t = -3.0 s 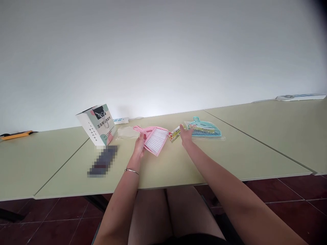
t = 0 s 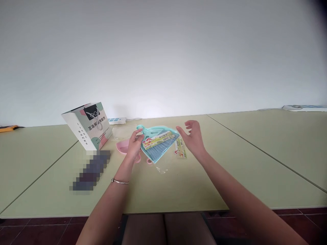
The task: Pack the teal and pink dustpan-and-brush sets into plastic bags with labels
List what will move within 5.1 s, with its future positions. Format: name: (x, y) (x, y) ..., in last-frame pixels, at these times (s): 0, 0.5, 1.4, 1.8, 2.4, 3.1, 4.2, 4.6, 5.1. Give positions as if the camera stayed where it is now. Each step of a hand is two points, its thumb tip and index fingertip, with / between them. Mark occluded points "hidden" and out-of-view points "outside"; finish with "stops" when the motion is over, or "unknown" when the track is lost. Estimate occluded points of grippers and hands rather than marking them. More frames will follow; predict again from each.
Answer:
teal dustpan: (159, 141) (158, 135) (188, 128) (195, 111) (155, 133) (131, 136) (128, 142) (128, 142) (132, 135)
teal brush with blue bristles: (158, 139) (157, 133) (186, 126) (192, 109) (156, 133) (161, 133) (164, 144) stops
colorful paper label: (159, 140) (160, 137) (188, 128) (192, 168) stops
clear plastic bag: (160, 145) (149, 139) (126, 129) stops
left hand: (146, 132)/(143, 128) (138, 125)/(135, 134) (115, 129)/(105, 125) (131, 127)/(129, 122) (145, 129)/(147, 123) (131, 134)/(124, 134) (138, 150)/(135, 151) (138, 152)/(135, 153) (128, 141)/(122, 141)
right hand: (175, 130)/(179, 130) (165, 139)/(167, 139) (194, 132)/(193, 130) (202, 120)/(200, 118) (174, 126)/(174, 120) (166, 138)/(161, 139) (165, 151)/(157, 148) stops

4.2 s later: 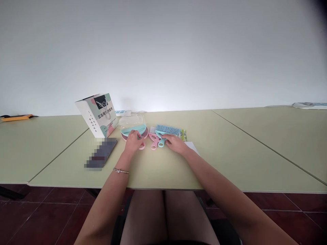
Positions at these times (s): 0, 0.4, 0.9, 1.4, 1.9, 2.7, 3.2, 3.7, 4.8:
teal dustpan: (134, 130) (134, 130) (138, 123) (148, 140) (157, 162) (150, 162) (150, 161) (157, 160) (161, 159)
teal brush with blue bristles: (167, 133) (166, 132) (167, 132) (170, 131) (167, 132) (164, 131) (164, 130) (185, 118) (159, 152)
left hand: (142, 138)/(140, 139) (142, 140)/(140, 140) (134, 128)/(129, 128) (123, 125)/(124, 125) (145, 132)/(146, 126) (145, 127)/(145, 127) (146, 127)/(146, 127) (157, 129)/(154, 134) (155, 125)/(158, 131)
right hand: (168, 141)/(160, 138) (168, 141)/(160, 138) (167, 140)/(160, 138) (167, 140)/(160, 139) (165, 140)/(159, 137) (167, 134)/(162, 133) (171, 129)/(169, 129) (197, 113)/(193, 118) (159, 138)/(159, 135)

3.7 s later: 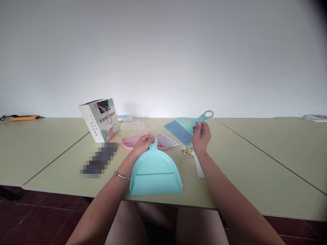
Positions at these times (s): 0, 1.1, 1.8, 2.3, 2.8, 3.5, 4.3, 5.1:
teal dustpan: (155, 171) (159, 169) (160, 170) (161, 162) (162, 160) (162, 156) (168, 146) (177, 152)
teal brush with blue bristles: (185, 127) (157, 162) (159, 163) (161, 157) (161, 156) (161, 152) (164, 140) (173, 146)
colorful paper label: (199, 166) (199, 166) (199, 166) (199, 166) (199, 166) (183, 138) (169, 145) (177, 149)
left hand: (156, 137)/(154, 142) (155, 133)/(158, 139) (157, 137)/(158, 138) (162, 145)/(162, 148) (162, 143)/(161, 148) (159, 141)/(159, 143) (163, 144)/(164, 140) (158, 136)/(159, 136)
right hand: (199, 123)/(194, 128) (158, 147)/(158, 144) (158, 149)/(157, 151) (160, 145)/(160, 149) (192, 147)/(195, 144) (181, 149)/(179, 153) (153, 173)/(160, 149) (180, 147)/(179, 145)

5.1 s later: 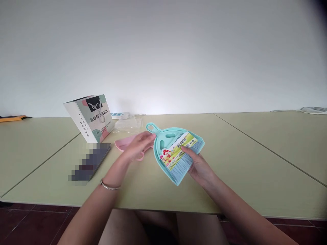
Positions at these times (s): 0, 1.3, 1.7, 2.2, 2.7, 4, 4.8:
teal dustpan: (176, 151) (190, 189) (184, 171) (180, 165) (175, 172) (169, 171) (168, 158)
teal brush with blue bristles: (172, 144) (184, 181) (179, 163) (177, 157) (172, 164) (167, 163) (167, 153)
colorful paper label: (178, 150) (190, 185) (185, 169) (183, 167) (175, 176) (170, 174) (169, 160)
clear plastic bag: (128, 125) (162, 145) (171, 143) (174, 145) (172, 157) (170, 161) (168, 161)
left hand: (155, 134)/(156, 134) (155, 170)/(154, 147) (159, 189)/(166, 163) (156, 194)/(168, 176) (155, 167)/(150, 152) (159, 177)/(149, 149) (158, 170)/(142, 155)
right hand: (181, 146)/(178, 143) (194, 173)/(187, 173) (188, 168)/(186, 163) (185, 165)/(184, 159) (180, 173)/(180, 166) (184, 162)/(183, 164) (183, 168)/(181, 160)

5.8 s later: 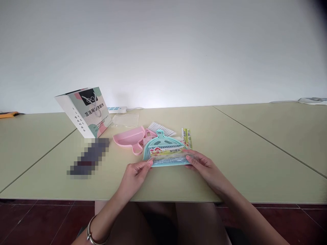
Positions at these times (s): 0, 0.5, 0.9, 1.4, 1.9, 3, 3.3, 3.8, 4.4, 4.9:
pink dustpan: (129, 138) (129, 138) (129, 138) (129, 138) (129, 138) (160, 120) (177, 145) (154, 132) (146, 126) (145, 127)
pink brush with white bristles: (154, 131) (154, 131) (154, 131) (154, 131) (154, 131) (154, 131) (154, 131) (154, 131) (154, 131) (152, 144)
teal dustpan: (166, 150) (165, 147) (165, 148) (224, 130) (216, 129) stops
teal brush with blue bristles: (165, 145) (164, 141) (164, 142) (223, 126) (215, 126) stops
colorful paper label: (168, 153) (166, 149) (165, 153) (224, 133) (217, 131) stops
clear plastic bag: (167, 151) (165, 147) (166, 149) (222, 130) (216, 129) (218, 131) stops
left hand: (151, 162)/(155, 169) (150, 159)/(143, 149) (150, 158)/(150, 159) (154, 164)/(155, 157) (147, 160)/(149, 154) (135, 159)/(141, 164) (136, 146)/(141, 144) (134, 112)/(146, 110) (131, 117)/(132, 113) (129, 117)/(131, 114)
right hand: (186, 156)/(181, 150) (189, 156)/(194, 140) (181, 159)/(181, 150) (236, 140)/(241, 142) (229, 132)/(233, 134) (199, 106)/(186, 116) (174, 124)/(171, 125) (166, 133)/(166, 129) (166, 133)/(160, 130) (160, 142)/(157, 142)

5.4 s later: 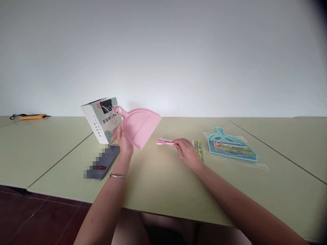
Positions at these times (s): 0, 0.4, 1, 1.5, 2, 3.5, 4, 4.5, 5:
pink dustpan: (140, 126) (152, 135) (168, 149) (168, 149) (170, 156) (166, 160) (163, 157) (163, 157) (164, 148)
pink brush with white bristles: (169, 142) (172, 151) (171, 145) (169, 145) (170, 151) (165, 156) (162, 153) (162, 153) (162, 145)
colorful paper label: (198, 150) (198, 150) (198, 150) (198, 150) (198, 150) (198, 150) (198, 153) (199, 159) (193, 154)
left hand: (124, 125)/(124, 120) (140, 127)/(141, 122) (165, 143)/(167, 134) (162, 139)/(164, 136) (163, 141)/(165, 143) (164, 146)/(158, 151) (161, 143)/(160, 146) (162, 143)/(160, 146) (156, 136)/(155, 140)
right hand: (176, 144)/(172, 146) (186, 142)/(181, 143) (186, 139)/(183, 137) (179, 140)/(175, 140) (177, 143)/(177, 149) (177, 143)/(173, 144) (192, 149)/(196, 146) (192, 157)/(190, 145) (188, 148)/(187, 144)

